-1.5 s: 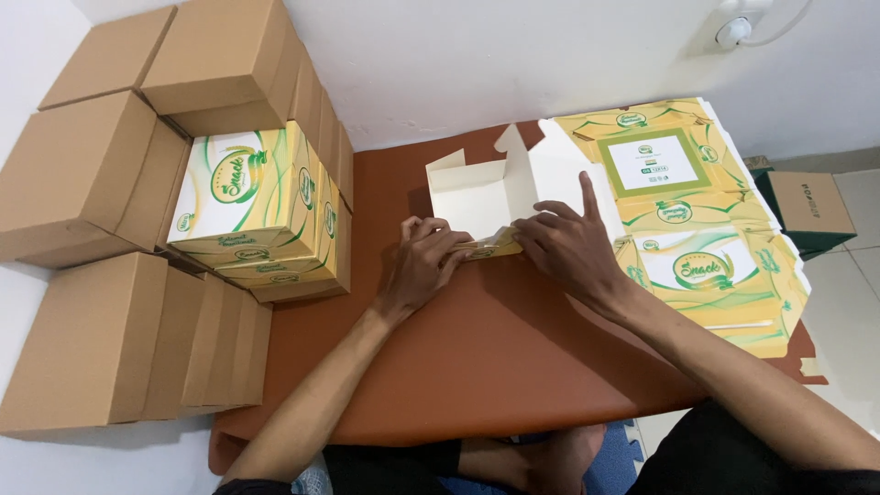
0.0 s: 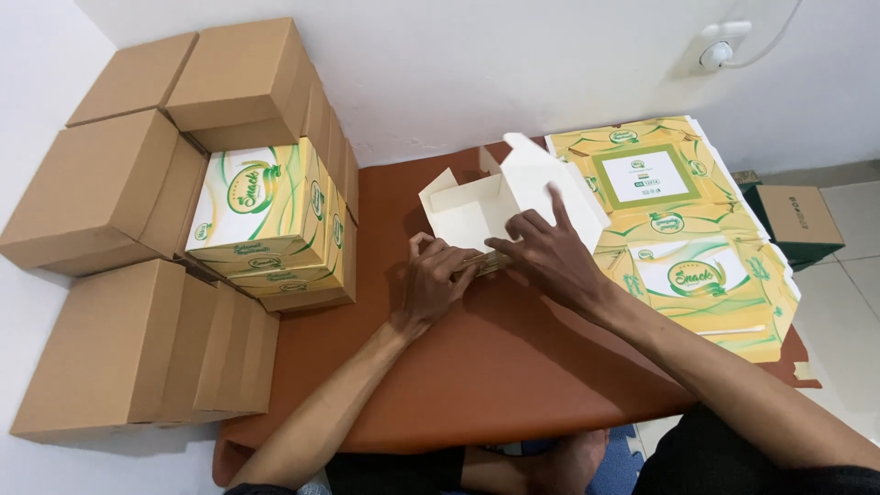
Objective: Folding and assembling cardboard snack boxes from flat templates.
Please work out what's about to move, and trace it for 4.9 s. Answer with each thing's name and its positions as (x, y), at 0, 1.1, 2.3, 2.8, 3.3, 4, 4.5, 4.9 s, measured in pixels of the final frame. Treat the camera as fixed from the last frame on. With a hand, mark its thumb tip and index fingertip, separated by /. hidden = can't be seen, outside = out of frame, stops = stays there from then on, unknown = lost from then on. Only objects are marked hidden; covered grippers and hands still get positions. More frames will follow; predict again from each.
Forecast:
yellow and green snack box: (481, 220) (497, 252) (491, 215) (489, 215) (479, 219) (484, 222) (489, 279) (490, 277)
left hand: (476, 261)/(477, 255) (468, 277)/(484, 263) (440, 262)/(478, 256) (460, 266)/(462, 260) (465, 250)/(460, 237) (476, 270)/(493, 254) (440, 244)/(451, 252) (424, 247)/(435, 205)
right hand: (505, 261)/(496, 244) (540, 242)/(531, 240) (520, 247)/(521, 230) (518, 254)/(523, 242) (506, 264)/(515, 251) (492, 274)/(500, 263) (552, 216)/(555, 203) (565, 215)/(580, 209)

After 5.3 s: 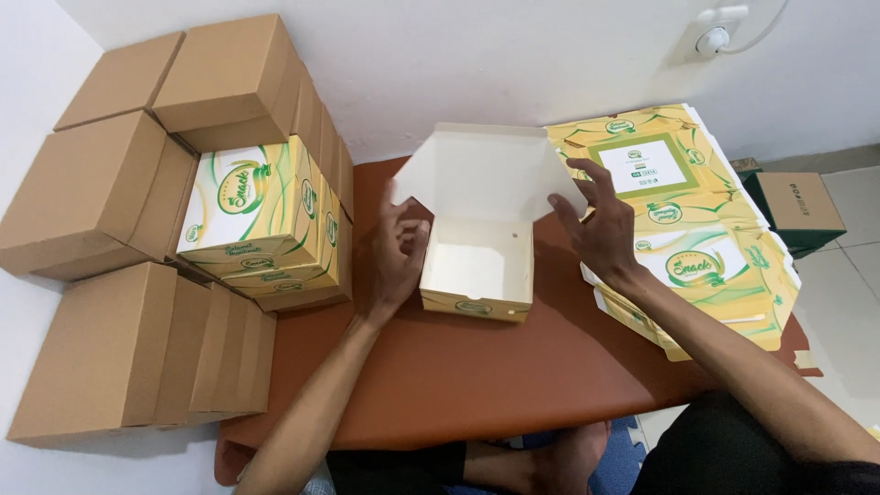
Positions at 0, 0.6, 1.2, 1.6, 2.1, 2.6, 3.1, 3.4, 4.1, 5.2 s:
yellow and green snack box: (478, 254) (480, 231) (457, 223) (461, 223) (468, 222) (466, 226) (469, 228) (469, 225) (465, 223) (462, 222)
left hand: (425, 226)/(393, 183) (407, 221)/(401, 240) (408, 220)/(403, 196) (402, 223)/(394, 190) (416, 228)/(407, 196) (419, 235)/(415, 197) (421, 235)/(417, 197) (422, 239)/(420, 205) (433, 251)/(444, 241) (441, 264)/(450, 251)
right hand: (559, 198)/(573, 164) (541, 175)/(536, 152) (514, 200)/(510, 167) (520, 193)/(511, 165) (518, 197)/(514, 168) (510, 213)/(510, 175) (507, 217)/(513, 184) (503, 214)/(504, 175) (506, 238)/(490, 226) (486, 255)/(470, 244)

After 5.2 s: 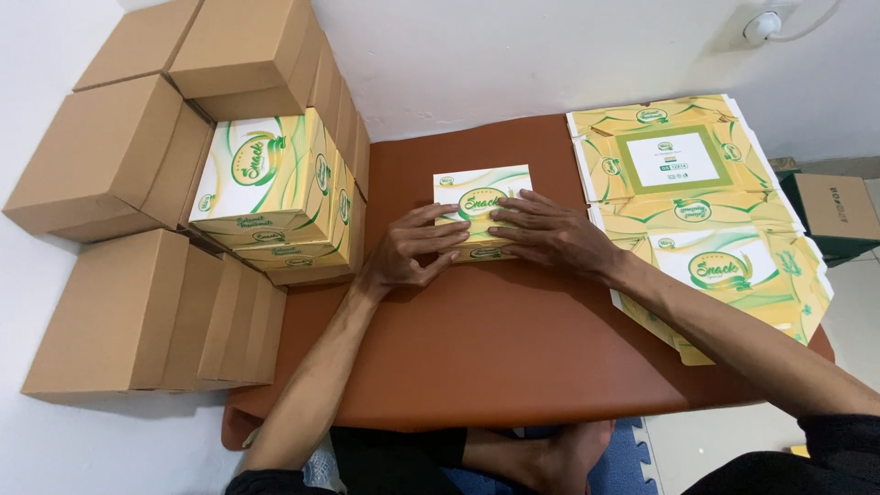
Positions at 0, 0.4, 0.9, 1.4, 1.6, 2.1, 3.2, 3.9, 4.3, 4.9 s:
yellow and green snack box: (483, 210) (485, 210) (479, 198) (284, 153) (244, 143) (222, 128) stops
left hand: (458, 251)/(468, 239) (465, 253)/(471, 226) (479, 260)/(443, 180) (363, 220)/(206, 176) (327, 200)/(161, 171) (360, 277)/(260, 242) (521, 440)/(511, 438) unknown
right hand: (505, 246)/(489, 233) (504, 243)/(489, 232) (518, 204)/(507, 198) (362, 185)/(346, 134) (320, 204)/(293, 147) (350, 204)/(308, 139) (569, 161)/(556, 150) (664, 149)/(675, 132) (598, 186)/(638, 138) (602, 171)/(601, 159)

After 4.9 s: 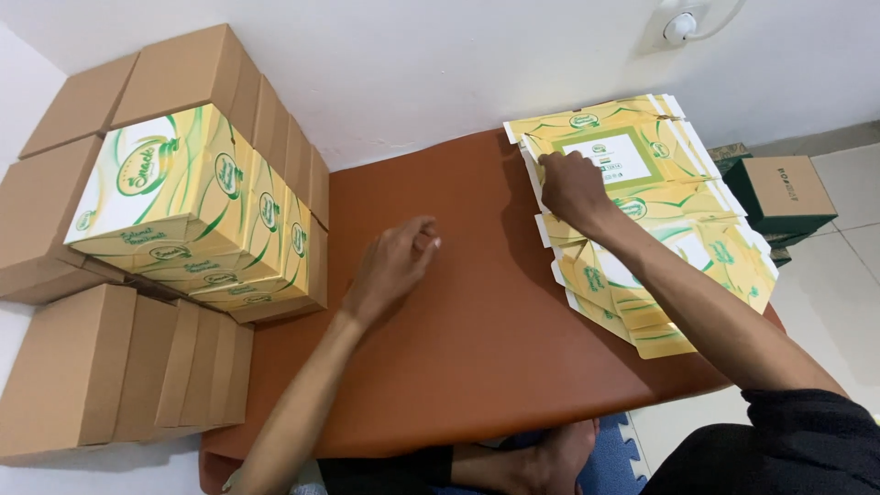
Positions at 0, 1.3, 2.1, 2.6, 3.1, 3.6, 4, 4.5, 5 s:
flat snack box template: (633, 214) (480, 154) (429, 189) (424, 201) (426, 208) (428, 216) (432, 221) (445, 221) (437, 204)
left hand: (434, 247)/(432, 225) (396, 237)/(375, 193) (393, 237)/(374, 203) (382, 230)/(358, 207) (388, 247)/(366, 212) (386, 246)/(367, 208) (385, 241)/(385, 222) (389, 242)/(389, 226) (389, 237)/(386, 217)
right hand: (548, 180)/(546, 169) (565, 77)/(552, 56) (488, 187)/(505, 137) (504, 239)/(489, 207) (503, 248)/(502, 224) (533, 236)/(526, 193) (575, 247)/(574, 203) (554, 258)/(546, 220) (496, 233)/(508, 207)

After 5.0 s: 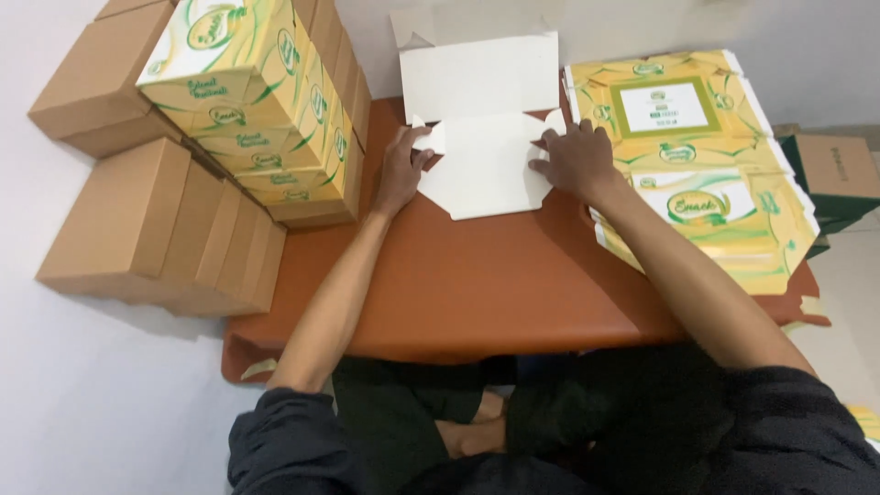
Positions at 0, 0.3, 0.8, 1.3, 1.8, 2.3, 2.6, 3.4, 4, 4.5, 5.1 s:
flat snack box template: (485, 120) (486, 115) (482, 106) (480, 101) (473, 104) (478, 100) (481, 103) stops
left hand: (433, 150)/(433, 131) (438, 147)/(432, 131) (432, 155)/(428, 118) (457, 165)/(420, 111) (454, 171)/(417, 120) (460, 167)/(422, 113) (466, 168)/(425, 116) (464, 167)/(425, 119) (445, 148)/(410, 108) (431, 146)/(428, 135) (460, 187)/(462, 166)
right hand: (537, 164)/(552, 141) (536, 155)/(554, 138) (532, 155)/(546, 137) (529, 167)/(543, 143) (525, 160)/(537, 140) (543, 139)/(538, 136) (546, 137)/(543, 141) (544, 115)/(537, 104) (517, 167)/(507, 163) (519, 177)/(512, 165) (524, 183)/(517, 169)

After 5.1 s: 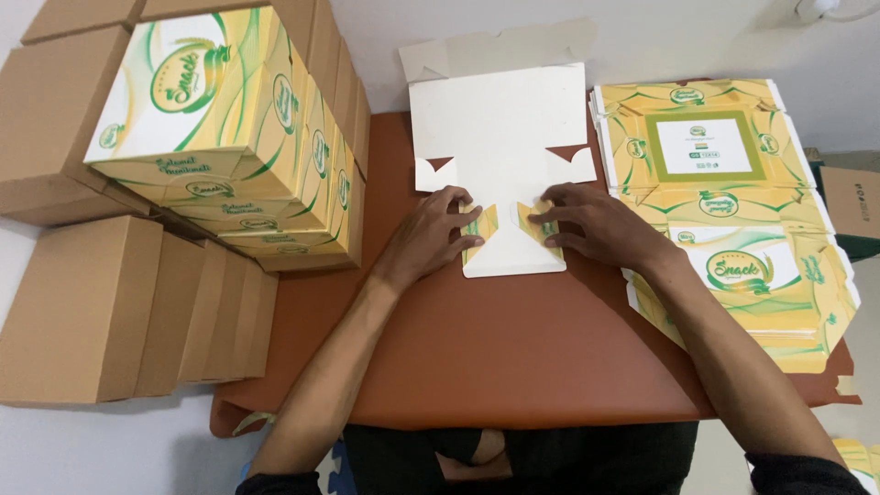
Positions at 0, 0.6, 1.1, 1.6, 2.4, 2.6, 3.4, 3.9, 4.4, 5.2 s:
flat snack box template: (502, 154) (501, 155) (503, 158) (501, 155) (501, 156) (500, 157) (505, 170) (509, 189) stops
left hand: (477, 244)/(480, 218) (480, 255)/(484, 209) (466, 254)/(480, 191) (463, 261)/(458, 249) (503, 264)/(479, 252) (504, 267)/(489, 245) (497, 295)/(494, 242) (490, 282)/(493, 252) (449, 201)/(433, 172) (488, 233)/(490, 215)
right hand: (549, 241)/(539, 222) (547, 240)/(539, 220) (549, 242)/(531, 201) (567, 231)/(569, 223) (512, 255)/(536, 232) (509, 256)/(537, 232) (557, 212)/(571, 177) (546, 207)/(541, 187) (548, 213)/(537, 212) (536, 225)/(533, 214)

